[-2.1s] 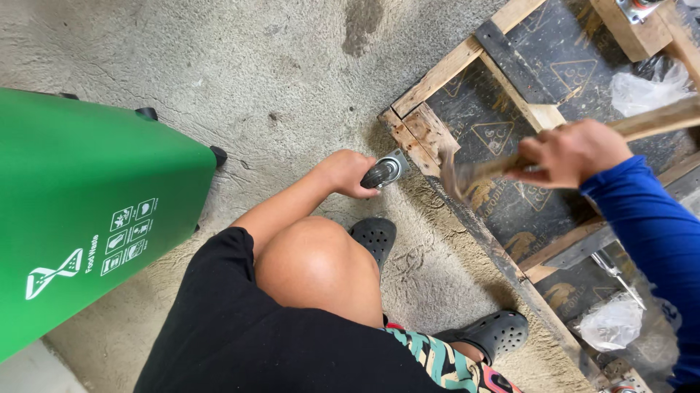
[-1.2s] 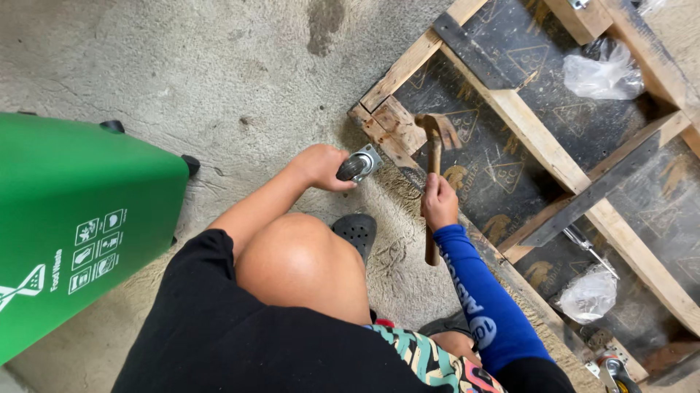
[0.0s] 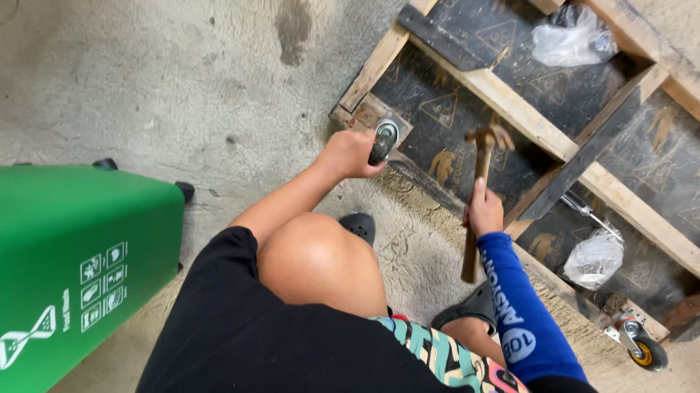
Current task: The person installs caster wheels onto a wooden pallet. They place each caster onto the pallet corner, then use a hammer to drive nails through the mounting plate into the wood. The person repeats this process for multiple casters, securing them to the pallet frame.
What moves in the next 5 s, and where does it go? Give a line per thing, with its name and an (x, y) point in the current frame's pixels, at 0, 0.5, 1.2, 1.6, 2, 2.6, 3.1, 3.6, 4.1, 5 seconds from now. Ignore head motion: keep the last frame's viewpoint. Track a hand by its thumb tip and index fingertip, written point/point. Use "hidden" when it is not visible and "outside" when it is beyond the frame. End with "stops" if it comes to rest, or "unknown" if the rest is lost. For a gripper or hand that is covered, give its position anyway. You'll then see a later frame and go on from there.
claw hammer with wooden handle: (481, 180) (478, 201) (487, 204) (488, 211) stops
left hand: (382, 164)/(366, 145) (389, 166)/(370, 149) (383, 165)/(364, 156) (383, 169)/(365, 160) (367, 183)/(362, 139) (353, 154)/(370, 138) (356, 148)/(369, 139) (342, 154)/(357, 144) (337, 155)/(354, 129) (380, 133)/(367, 124)
right hand: (480, 179)/(470, 202) (476, 199)/(468, 222) (474, 204)/(475, 218) (471, 216)/(488, 226) (386, 172)/(404, 129) (377, 176)/(397, 131) (377, 175)/(398, 129) (585, 214)/(605, 208) (595, 279)/(597, 270) (617, 217)/(619, 217)

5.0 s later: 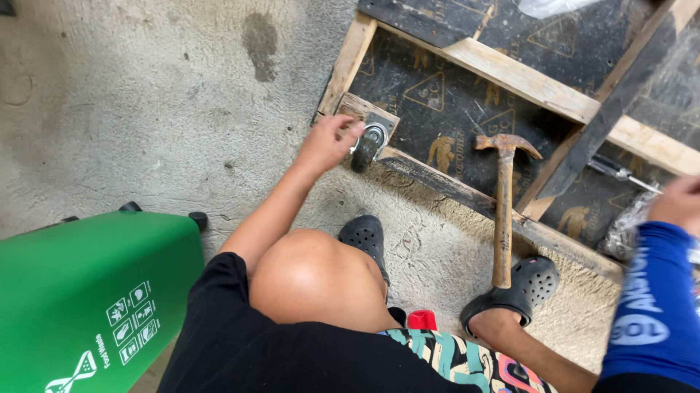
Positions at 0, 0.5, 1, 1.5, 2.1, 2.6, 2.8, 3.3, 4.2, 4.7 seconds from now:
claw hammer with wooden handle: (504, 194) (504, 194) (504, 194) (504, 194) (504, 194) (510, 198) (502, 198) (436, 162) (477, 130) (469, 166)
small metal nail: hidden (405, 138) (406, 136) (400, 126) (404, 126) (406, 125) (404, 127) (400, 127) (398, 123) hidden
left hand: (363, 129)/(352, 120) (385, 176)/(364, 123) (382, 147)/(371, 115) (387, 126)/(389, 122) (401, 129)/(401, 125) (401, 131)/(400, 130) (400, 131)/(399, 128) (398, 130)/(398, 129) (402, 132)/(400, 120) (386, 162)/(373, 127)
right hand: (669, 169)/(673, 168) (407, 143)/(414, 144) (409, 129)/(413, 128) (405, 129)/(406, 124) (403, 128)/(406, 123) (497, 173)/(534, 165) (493, 168)/(505, 169) (427, 159)/(437, 145) (457, 154)/(462, 148) (460, 191)/(468, 197)

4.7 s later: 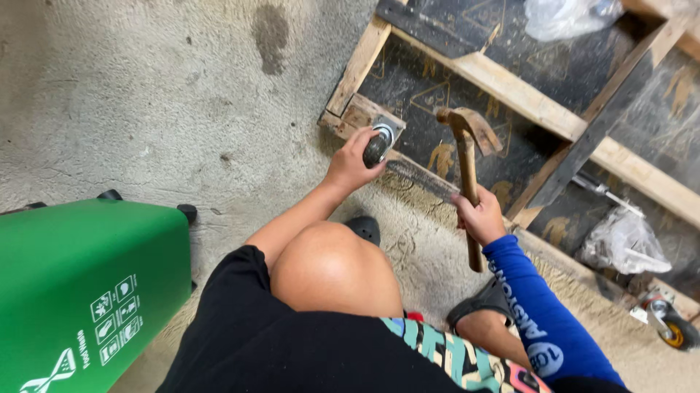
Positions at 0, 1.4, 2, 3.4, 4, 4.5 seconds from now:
claw hammer with wooden handle: (468, 172) (456, 176) (457, 176) (434, 178) (435, 175) (466, 162)
black swivel caster wheel with metal plate: (378, 143) (376, 140) (334, 112) stops
left hand: (387, 165)/(377, 129) (380, 162)/(383, 131) (346, 124)/(334, 93) (403, 132)/(401, 131) (373, 170)/(366, 139) (362, 184)/(361, 140)
right hand: (455, 197)/(461, 203) (450, 189)/(450, 198) (451, 188)/(452, 199) (439, 190)/(434, 205) (434, 189)/(431, 204) (457, 186)/(447, 195)

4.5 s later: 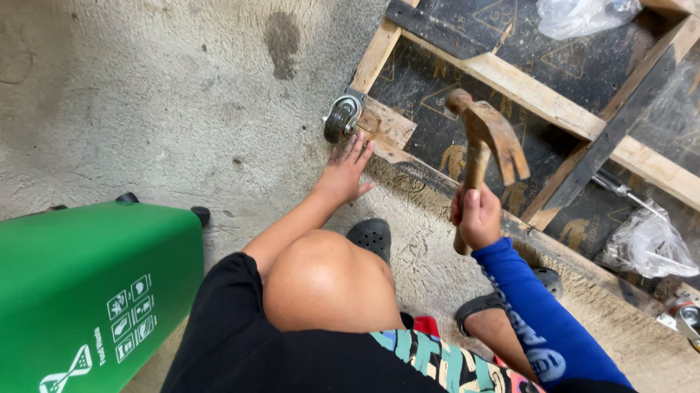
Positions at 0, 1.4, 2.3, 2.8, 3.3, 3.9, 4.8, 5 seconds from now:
claw hammer with wooden handle: (477, 162) (467, 140) (427, 177) (451, 185) (468, 150) (504, 142) (484, 140) (455, 161)
left hand: (371, 186)/(371, 142) (363, 181)/(372, 138) (361, 181)/(371, 137) (361, 179)/(371, 136) (361, 177)/(368, 133) (358, 173)/(369, 131) stops
right hand: (468, 187)/(457, 196) (470, 160)/(462, 181) (437, 193)/(444, 199) (455, 185)/(451, 203) (468, 160)/(457, 179) (500, 170)/(476, 178) (477, 170)/(467, 177) (449, 163)/(447, 179)

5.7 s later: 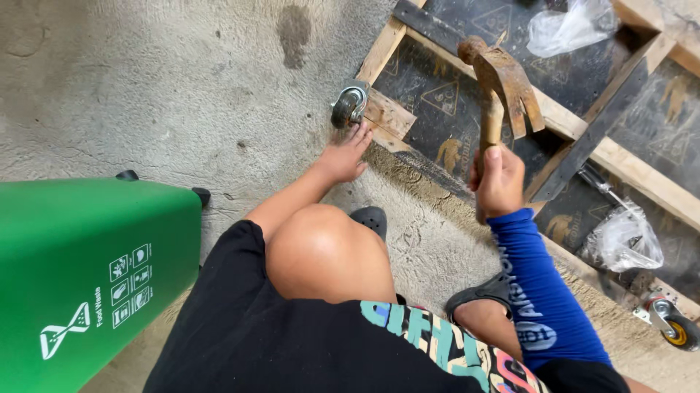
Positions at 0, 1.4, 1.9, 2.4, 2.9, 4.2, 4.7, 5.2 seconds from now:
claw hammer with wooden handle: (492, 126) (454, 161) (418, 153) (441, 165) (458, 148) (493, 152) (486, 159) (483, 159)
black swivel caster wheel with metal plate: (349, 105) (352, 104) (353, 102) (353, 103) (353, 104) (388, 142) (389, 131) (388, 134)
left hand: (368, 164)/(369, 131) (354, 122)/(341, 89) (354, 120)/(343, 87) (355, 119)/(342, 86) (356, 117)/(346, 84) (384, 163)/(386, 127) (380, 147)/(385, 116) (378, 151)/(386, 121)
right hand: (493, 145)/(476, 164) (450, 170)/(435, 177) (419, 159)/(419, 180) (448, 173)/(447, 180) (460, 156)/(451, 173) (497, 165)/(479, 184) (491, 168)/(476, 191) (485, 168)/(471, 190)

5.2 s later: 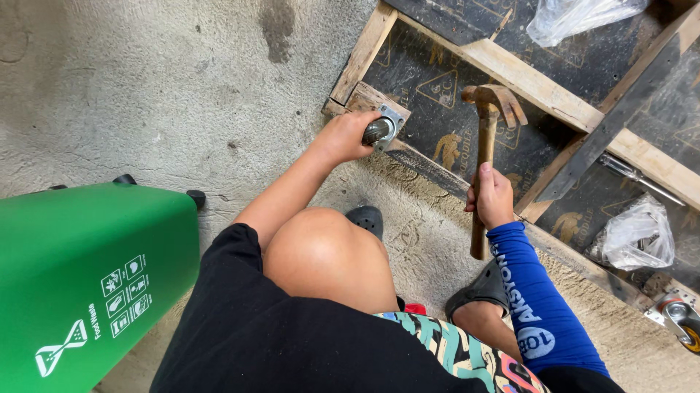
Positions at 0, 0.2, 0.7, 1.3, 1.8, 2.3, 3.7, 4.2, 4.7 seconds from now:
claw hammer with wooden handle: (486, 153) (468, 159) (464, 141) (473, 124) (479, 117) (471, 99) (480, 87) (464, 105) (468, 106)
left hand: (372, 147)/(379, 115) (373, 149)/(376, 115) (378, 163)/(370, 119) (339, 184)/(319, 149) (391, 153)/(365, 122) (386, 147)/(362, 119) (409, 141)/(379, 134) (411, 143)/(399, 133) (406, 136)/(371, 108)
right hand: (487, 163)/(473, 186) (468, 168)/(462, 189) (466, 149)/(465, 170) (479, 133)/(497, 146) (482, 125)/(500, 137) (478, 106)/(490, 129) (483, 97)/(495, 117) (468, 116)/(486, 130) (470, 113)/(487, 121)

